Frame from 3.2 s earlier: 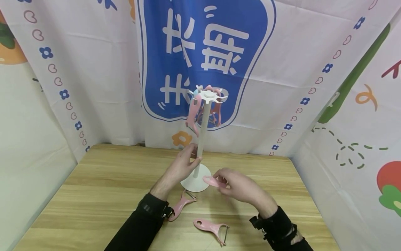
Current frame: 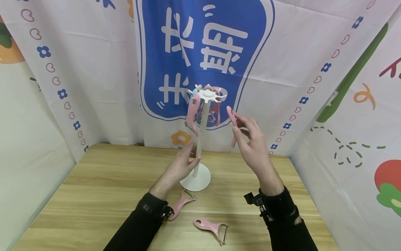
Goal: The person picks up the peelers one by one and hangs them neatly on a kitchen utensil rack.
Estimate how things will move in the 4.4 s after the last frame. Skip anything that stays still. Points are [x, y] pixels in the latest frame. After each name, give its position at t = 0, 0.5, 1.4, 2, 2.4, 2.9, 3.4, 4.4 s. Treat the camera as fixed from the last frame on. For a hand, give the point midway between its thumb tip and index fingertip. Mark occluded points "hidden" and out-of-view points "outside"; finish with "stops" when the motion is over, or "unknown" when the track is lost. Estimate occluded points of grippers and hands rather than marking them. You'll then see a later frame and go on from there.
pink peeler: [234, 122] [233, 115] [228, 109] [224, 111] stops
right hand: [228, 121] [228, 113] [223, 107] [218, 110] [216, 111] [218, 116] [221, 127] [210, 157]

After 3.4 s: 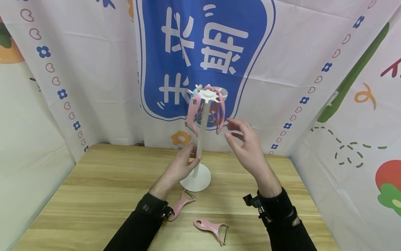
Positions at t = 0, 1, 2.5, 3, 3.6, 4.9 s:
pink peeler: [212, 227] [212, 227] [212, 227] [212, 227] [207, 226] [206, 219]
right hand: [221, 128] [211, 158] [196, 201] [194, 215] [197, 226] [196, 217]

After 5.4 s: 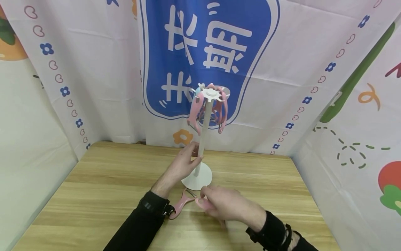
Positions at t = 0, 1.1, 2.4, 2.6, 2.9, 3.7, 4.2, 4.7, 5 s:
pink peeler: [209, 207] [214, 185] [219, 150] [221, 144] [225, 136] [228, 113] [224, 111] stops
right hand: [198, 204] [201, 181] [212, 147] [214, 141] [217, 133] [222, 110] [218, 108] [216, 111] [216, 113]

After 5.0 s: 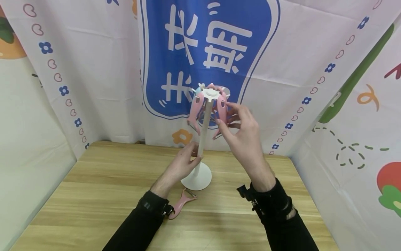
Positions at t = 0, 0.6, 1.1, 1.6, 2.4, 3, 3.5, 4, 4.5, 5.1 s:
pink peeler: [181, 203] [181, 203] [181, 203] [181, 203] [181, 203] [180, 204] [180, 209] [190, 213] [195, 213] [199, 204]
right hand: [216, 113] [219, 127] [214, 143] [206, 159] [190, 183] [180, 206] [178, 211] [185, 211] [189, 214] [192, 205]

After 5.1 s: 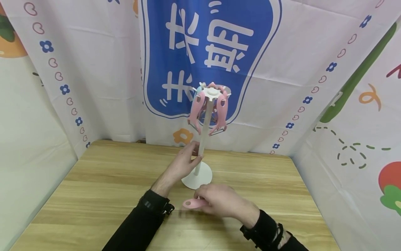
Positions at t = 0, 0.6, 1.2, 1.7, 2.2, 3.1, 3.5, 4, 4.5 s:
pink peeler: [200, 203] [202, 192] [208, 176] [211, 161] [214, 149] [216, 128] [219, 117] [216, 115] [206, 116]
right hand: [193, 205] [194, 194] [199, 177] [204, 162] [207, 150] [209, 129] [213, 118] [210, 117] [207, 125]

